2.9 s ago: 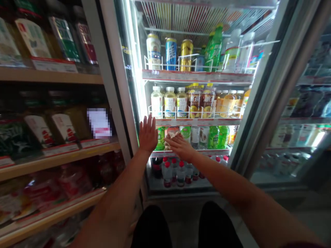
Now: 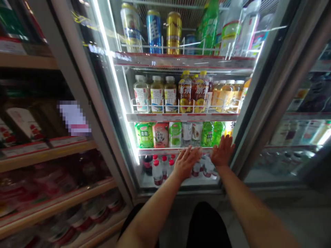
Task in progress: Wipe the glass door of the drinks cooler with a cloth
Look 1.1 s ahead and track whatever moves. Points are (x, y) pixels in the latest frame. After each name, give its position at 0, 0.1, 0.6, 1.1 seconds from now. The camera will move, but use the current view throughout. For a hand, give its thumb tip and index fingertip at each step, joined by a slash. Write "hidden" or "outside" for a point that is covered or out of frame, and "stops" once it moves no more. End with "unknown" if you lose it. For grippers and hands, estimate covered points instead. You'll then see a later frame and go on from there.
small pale wiping cloth: (194, 153) (193, 155) (166, 149) (152, 154)
left hand: (191, 162)/(199, 155) (190, 165)/(199, 160) (162, 159)/(170, 153) (147, 160)/(154, 151)

